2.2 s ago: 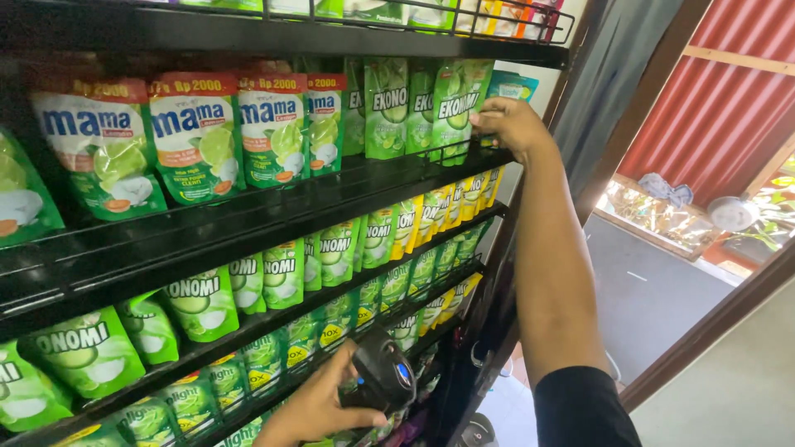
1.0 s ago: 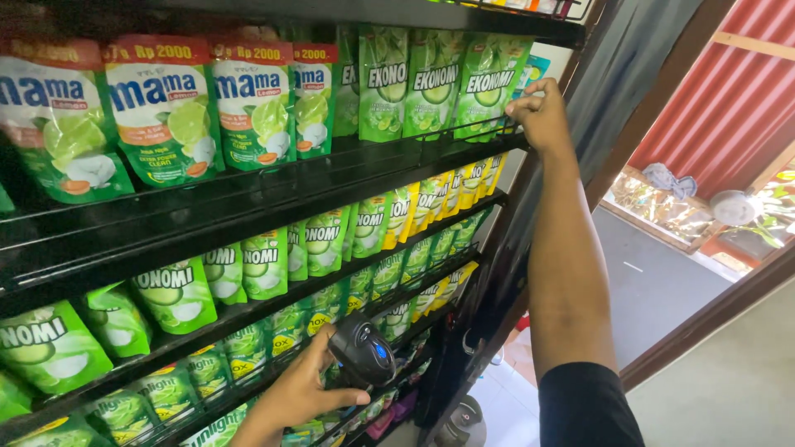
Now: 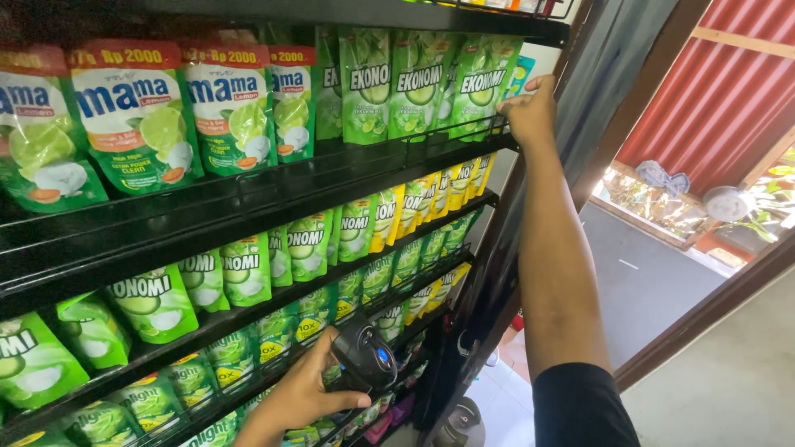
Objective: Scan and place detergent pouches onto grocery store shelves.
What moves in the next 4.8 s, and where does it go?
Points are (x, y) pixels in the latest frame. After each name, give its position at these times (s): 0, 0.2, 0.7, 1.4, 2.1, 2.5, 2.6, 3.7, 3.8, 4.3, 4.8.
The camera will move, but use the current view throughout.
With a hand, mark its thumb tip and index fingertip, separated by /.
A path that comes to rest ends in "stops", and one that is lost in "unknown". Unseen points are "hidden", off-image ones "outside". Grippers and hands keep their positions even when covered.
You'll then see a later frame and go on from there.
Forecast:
black handheld barcode scanner: (365, 355) (366, 355) (369, 363) outside outside outside outside outside outside outside outside
left hand: (367, 401)/(351, 334) (367, 401)/(355, 341) (370, 412)/(359, 350) outside outside outside outside outside outside outside outside
right hand: (502, 106)/(530, 86) (502, 105)/(529, 87) (472, 106)/(516, 87) (506, 237)/(509, 232) outside outside outside outside outside outside outside

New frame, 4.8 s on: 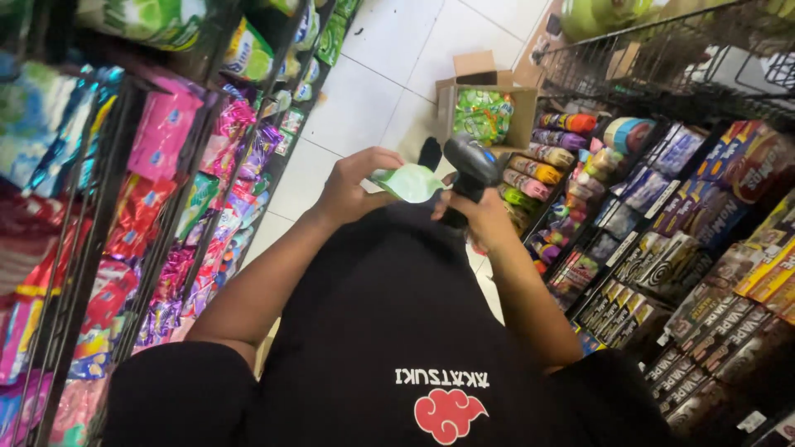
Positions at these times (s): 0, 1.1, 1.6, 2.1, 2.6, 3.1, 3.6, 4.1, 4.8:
black handheld barcode scanner: (472, 163) (510, 204) (475, 252) (489, 262) (492, 183) (468, 176) (508, 168) (491, 154) (466, 182)
green Ekonomi detergent pouch: (407, 183) (439, 222) (415, 207) (404, 197) (408, 208) (406, 203) (445, 195) (367, 167) (346, 165)
left hand: (404, 198)/(400, 168) (448, 226)/(443, 208) (372, 177)/(445, 185) (398, 196)/(424, 180) (414, 217)/(428, 190) (407, 202)/(425, 180) (428, 234)/(407, 182) (375, 181)/(377, 155) (347, 187)/(342, 153)
right hand: (445, 199)/(446, 182) (470, 226)/(473, 203) (462, 225)/(438, 224) (486, 300)/(454, 245) (469, 225)/(465, 197) (451, 222)/(453, 195) (479, 228)/(454, 180) (485, 202)/(498, 190) (469, 222)/(476, 206)

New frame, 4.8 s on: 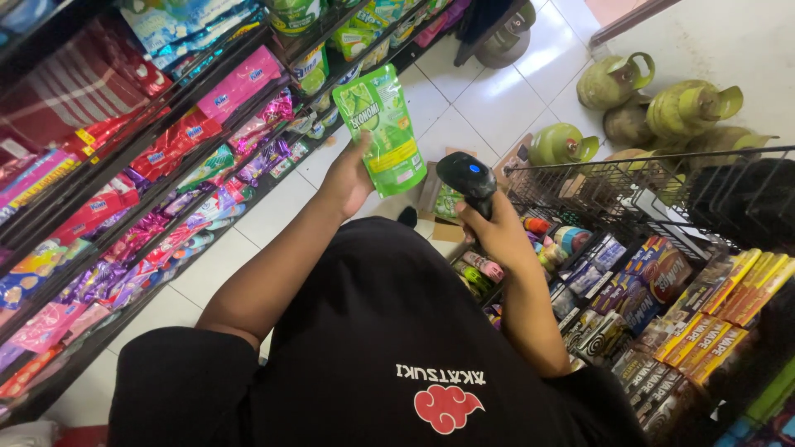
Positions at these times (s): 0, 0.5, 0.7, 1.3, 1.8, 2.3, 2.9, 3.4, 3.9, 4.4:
black handheld barcode scanner: (466, 175) (452, 162) (427, 165) (376, 101) (461, 20) outside hidden hidden hidden hidden
green Ekonomi detergent pouch: (380, 130) (374, 150) (373, 164) (411, 152) (520, 84) outside hidden hidden hidden outside
left hand: (376, 144)/(379, 124) (374, 143)/(415, 148) (371, 155)/(404, 160) (403, 166)/(400, 119) (472, 100)/(473, 63) outside unknown
right hand: (457, 206)/(465, 199) (449, 196)/(450, 183) (417, 194)/(423, 174) (377, 188)/(404, 168) (500, 108)/(499, 98) outside unknown

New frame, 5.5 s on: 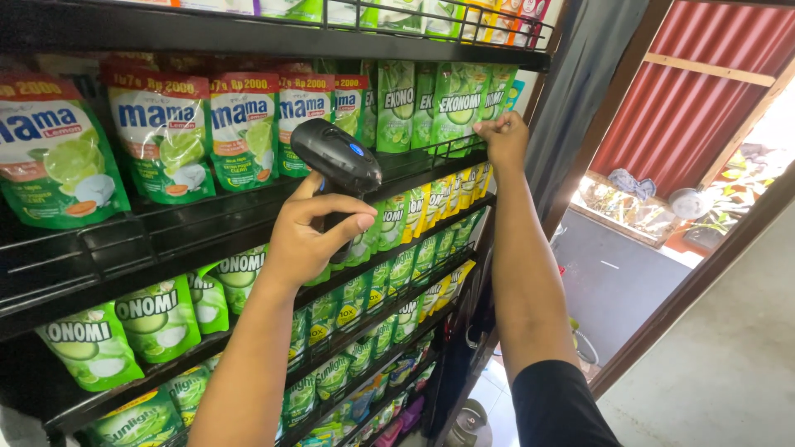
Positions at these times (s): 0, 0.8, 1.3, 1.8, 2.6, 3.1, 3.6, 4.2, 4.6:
black handheld barcode scanner: (335, 156) (335, 155) (337, 170) (305, 242) outside outside outside outside outside
left hand: (369, 224)/(367, 211) (367, 220)/(367, 207) (366, 235)/(364, 221) (334, 310)/(334, 295) outside outside outside outside outside
right hand: (477, 127)/(495, 124) (477, 127)/(492, 123) (470, 123)/(469, 116) (483, 132)/(489, 119) outside outside outside outside outside

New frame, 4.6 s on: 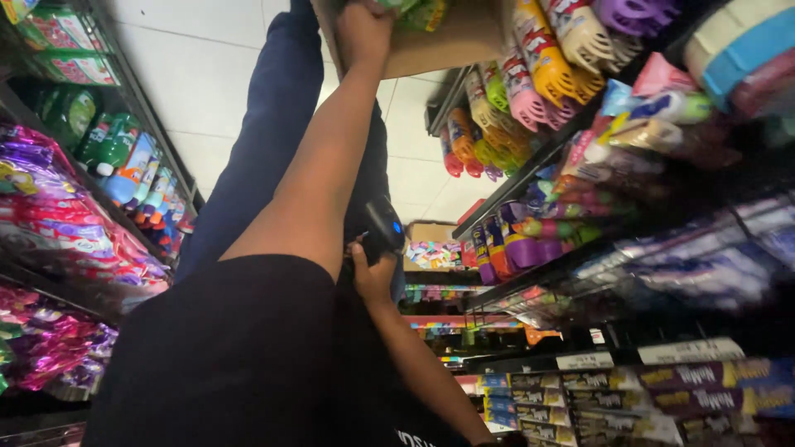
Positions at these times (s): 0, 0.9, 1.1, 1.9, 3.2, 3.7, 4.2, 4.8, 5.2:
black handheld barcode scanner: (383, 227) (401, 356) outside hidden hidden hidden hidden hidden hidden
green Ekonomi detergent pouch: (395, 7) outside outside hidden hidden hidden hidden outside outside
left hand: (386, 7)/(377, 8) outside outside unknown
right hand: (358, 245)/(361, 241) (334, 398)/(368, 371) outside unknown

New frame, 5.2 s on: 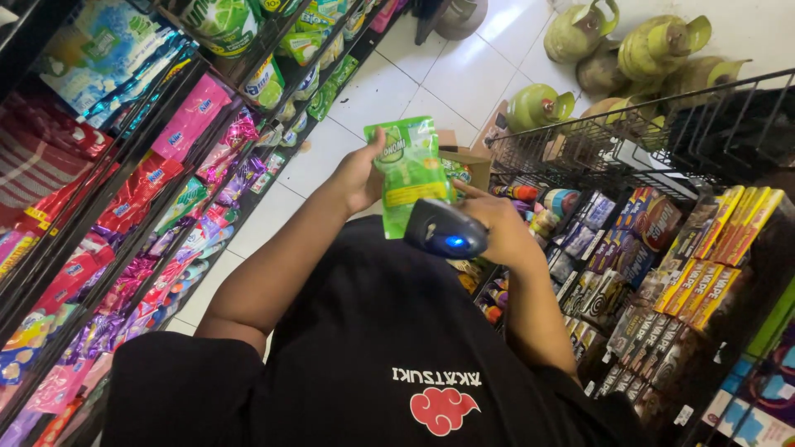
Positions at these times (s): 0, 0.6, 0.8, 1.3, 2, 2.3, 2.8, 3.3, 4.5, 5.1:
black handheld barcode scanner: (446, 230) (503, 199) (484, 190) (482, 179) (464, 183) (480, 170) (467, 157) (390, 180) (437, 32) outside
green Ekonomi detergent pouch: (409, 171) (420, 170) (414, 164) (376, 132) (377, 130) (387, 141) (357, 167) (357, 193) (483, 92) outside
left hand: (385, 129)/(419, 143) (389, 166)/(418, 154) (402, 154)/(425, 145) (382, 148)/(383, 121) (381, 146)/(383, 122) (332, 121)/(387, 113) (356, 154)/(406, 152) (366, 184)/(386, 181) (464, 88)/(458, 73) outside
right hand: (452, 239)/(449, 223) (470, 222)/(477, 179) (471, 213)/(481, 183) (483, 213)/(488, 188) (465, 221)/(467, 208) (468, 215)/(471, 201) (449, 212)/(455, 180) (385, 205)/(391, 182) (477, 113)/(476, 75) outside

